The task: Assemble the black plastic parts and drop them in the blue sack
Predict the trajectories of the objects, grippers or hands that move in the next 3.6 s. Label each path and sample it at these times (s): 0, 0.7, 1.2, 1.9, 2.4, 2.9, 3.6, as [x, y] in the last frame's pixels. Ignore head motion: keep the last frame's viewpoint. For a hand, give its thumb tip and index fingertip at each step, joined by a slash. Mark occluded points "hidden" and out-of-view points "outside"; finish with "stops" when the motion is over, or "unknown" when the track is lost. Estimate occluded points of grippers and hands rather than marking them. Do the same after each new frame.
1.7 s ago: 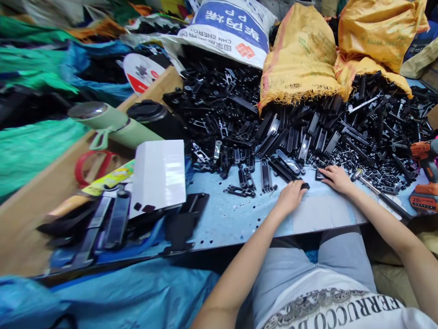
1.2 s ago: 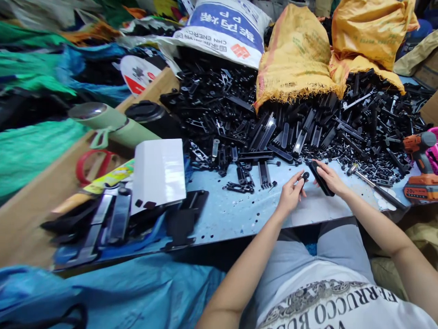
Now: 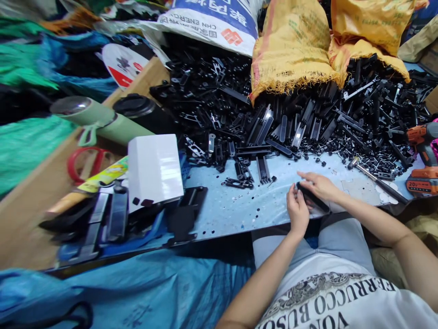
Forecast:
wide black plastic base plate: [313, 198] [308, 196] [308, 194] [303, 198] [309, 195] stops
short black plastic link: [301, 196] [305, 210] hidden hidden [305, 205] stops
long black plastic arm: hidden [331, 186] [331, 204] [338, 194] [336, 198] [336, 198] [340, 194]
small metal pin: hidden hidden hidden hidden [324, 164] [326, 186] hidden
left hand: [299, 195]/[294, 182] [310, 199]/[313, 188] [313, 197]/[317, 188] [327, 204]/[322, 192] [281, 181]/[282, 177] [282, 183]/[285, 178] [297, 203]/[298, 196]
right hand: [306, 176]/[300, 167] [338, 187]/[327, 184] [334, 202]/[338, 197] [332, 199]/[337, 194] [326, 167]/[321, 165] [329, 187]/[325, 188] [327, 198]/[323, 192]

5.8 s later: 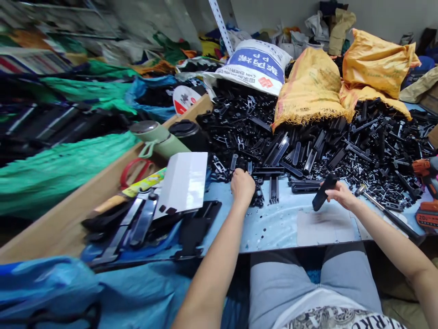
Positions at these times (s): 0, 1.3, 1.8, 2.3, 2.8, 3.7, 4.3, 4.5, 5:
wide black plastic base plate: [324, 192] [341, 199] [333, 210] [335, 220] [333, 207] [323, 218] [317, 218] stops
short black plastic link: hidden [314, 208] [321, 209] [314, 200] [322, 209] [311, 219] [311, 238] [312, 239] hidden
long black plastic arm: hidden hidden hidden hidden hidden hidden [345, 184] [344, 210] [341, 225]
left hand: [265, 171]/[263, 166] [314, 213]/[313, 212] [319, 215]/[322, 205] [310, 203]/[313, 192] [321, 214]/[323, 205] [314, 217]/[313, 201] [313, 221]/[316, 211] [319, 223]/[320, 211] [322, 219]/[325, 211]
right hand: [325, 193]/[322, 185] [336, 201]/[335, 190] [330, 215]/[324, 198] [331, 214]/[324, 203] [328, 214]/[321, 197] [334, 185]/[332, 174] [352, 177]/[351, 177] [347, 208]/[341, 206] [348, 223]/[346, 218]

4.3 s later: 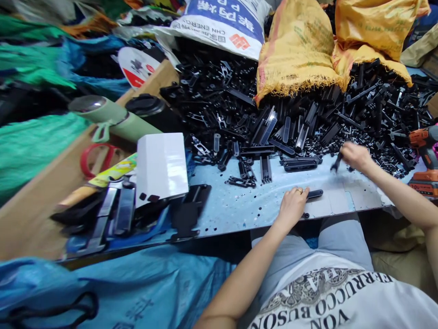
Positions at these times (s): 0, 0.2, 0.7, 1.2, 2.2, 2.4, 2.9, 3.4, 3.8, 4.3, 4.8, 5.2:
wide black plastic base plate: [309, 196] [311, 195] [309, 193] [302, 200] [315, 189] [315, 189] [316, 190] [317, 190] [328, 219] [319, 193] [300, 171] [300, 171]
short black plastic link: [304, 215] [306, 215] hidden hidden [307, 202] [307, 202] [310, 203] [312, 205] hidden hidden hidden hidden
long black plastic arm: [338, 161] [337, 186] [334, 201] [335, 197] [344, 193] [344, 193] [344, 193] [341, 196] [346, 222] [325, 188] hidden hidden
small metal pin: hidden hidden hidden hidden hidden hidden [335, 169] [328, 187] hidden hidden hidden hidden
left hand: [305, 198]/[309, 189] [312, 200]/[312, 189] [315, 197]/[318, 188] [322, 206]/[319, 191] [316, 149]/[316, 151] [300, 170]/[301, 172] [300, 191]/[303, 188] [313, 198]/[315, 188] [330, 212]/[322, 213] [328, 206]/[324, 185] [256, 167]/[249, 165] [254, 174]/[247, 172]
right hand: [345, 154]/[343, 154] [340, 185]/[334, 183] [340, 199]/[339, 194] [334, 201]/[336, 195] [342, 156]/[341, 154] [334, 156]/[332, 155] [335, 170]/[333, 168] [333, 192]/[329, 189] [351, 212]/[356, 211] [322, 160]/[315, 152] [331, 145]/[329, 143] [324, 172]/[324, 156]

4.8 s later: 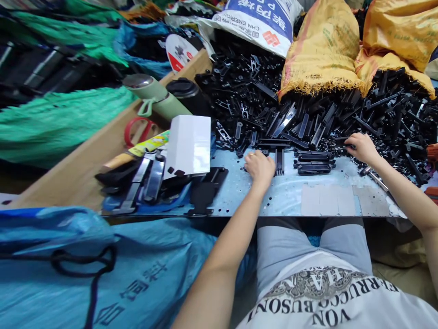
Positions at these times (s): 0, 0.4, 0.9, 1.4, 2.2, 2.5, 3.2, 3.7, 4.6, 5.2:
wide black plastic base plate: hidden [335, 173] [339, 182] [336, 182] [327, 190] [328, 196] [320, 198] [320, 198] [312, 199] [314, 197]
short black plastic link: hidden hidden [324, 182] [326, 175] [321, 194] [323, 207] [318, 208] stops
long black plastic arm: hidden hidden hidden hidden hidden [364, 124] [347, 155] [340, 198] [345, 202] [347, 202]
left hand: [272, 158]/[265, 156] [270, 165]/[263, 162] [321, 184]/[324, 173] [322, 182]/[325, 169] [312, 186]/[307, 175] [316, 196]/[322, 186] [312, 173]/[314, 171] [321, 183]/[320, 174] [332, 209]/[330, 196] [339, 212]/[334, 199]
right hand: [346, 148]/[344, 145] [337, 173]/[339, 158] [335, 184]/[330, 172] [334, 188]/[330, 170] [331, 180]/[327, 169] [363, 135]/[364, 127] [343, 162]/[346, 158] [344, 208]/[341, 202] [344, 207]/[348, 203] [348, 209]/[352, 204]

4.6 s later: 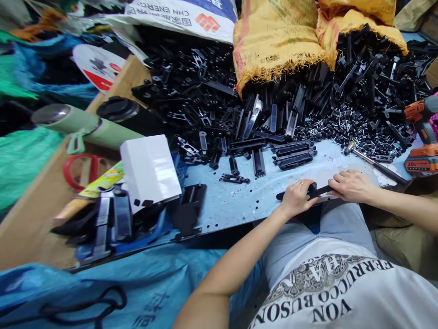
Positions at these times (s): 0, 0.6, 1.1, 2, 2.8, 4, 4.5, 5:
wide black plastic base plate: [296, 192] [299, 188] [311, 180] [312, 180] [309, 180] [318, 180] [317, 232] [329, 206]
short black plastic link: [295, 204] [295, 204] [295, 204] [303, 195] [301, 194] hidden hidden hidden
long black plastic arm: [327, 188] [331, 186] [341, 183] [341, 183] [334, 186] [333, 186] [341, 235] [333, 201]
small metal pin: hidden hidden hidden [334, 160] [320, 175] hidden hidden hidden
left hand: [319, 196]/[314, 184] [326, 197]/[320, 185] [319, 132]/[319, 133] [293, 180]/[291, 180] [294, 180]/[293, 179] [321, 186]/[316, 179] [307, 236]/[306, 231] [332, 223]/[326, 195]
right hand: [328, 192]/[334, 186] [334, 192]/[339, 185] [341, 156]/[341, 152] [335, 162]/[334, 160] [321, 180]/[320, 178] [340, 187]/[353, 181] [353, 237]/[355, 216] [309, 180]/[301, 176]

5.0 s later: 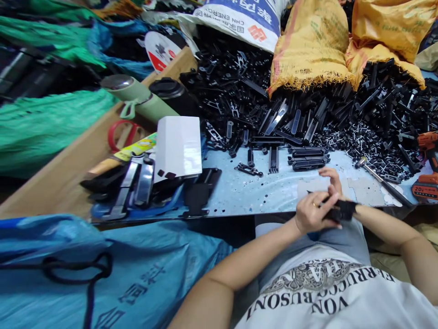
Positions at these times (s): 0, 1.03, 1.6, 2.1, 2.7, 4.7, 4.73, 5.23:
wide black plastic base plate: [338, 212] [304, 173] stops
wide black plastic base plate: hidden [324, 169] [334, 187] [336, 185] [338, 185] [338, 190] stops
right hand: [323, 183]/[315, 178] [318, 169]/[317, 160] [331, 193]/[334, 182] [331, 190]/[335, 180] [333, 188]/[338, 178] [362, 261]/[366, 269] [365, 259]/[368, 268] [340, 191]/[343, 182]

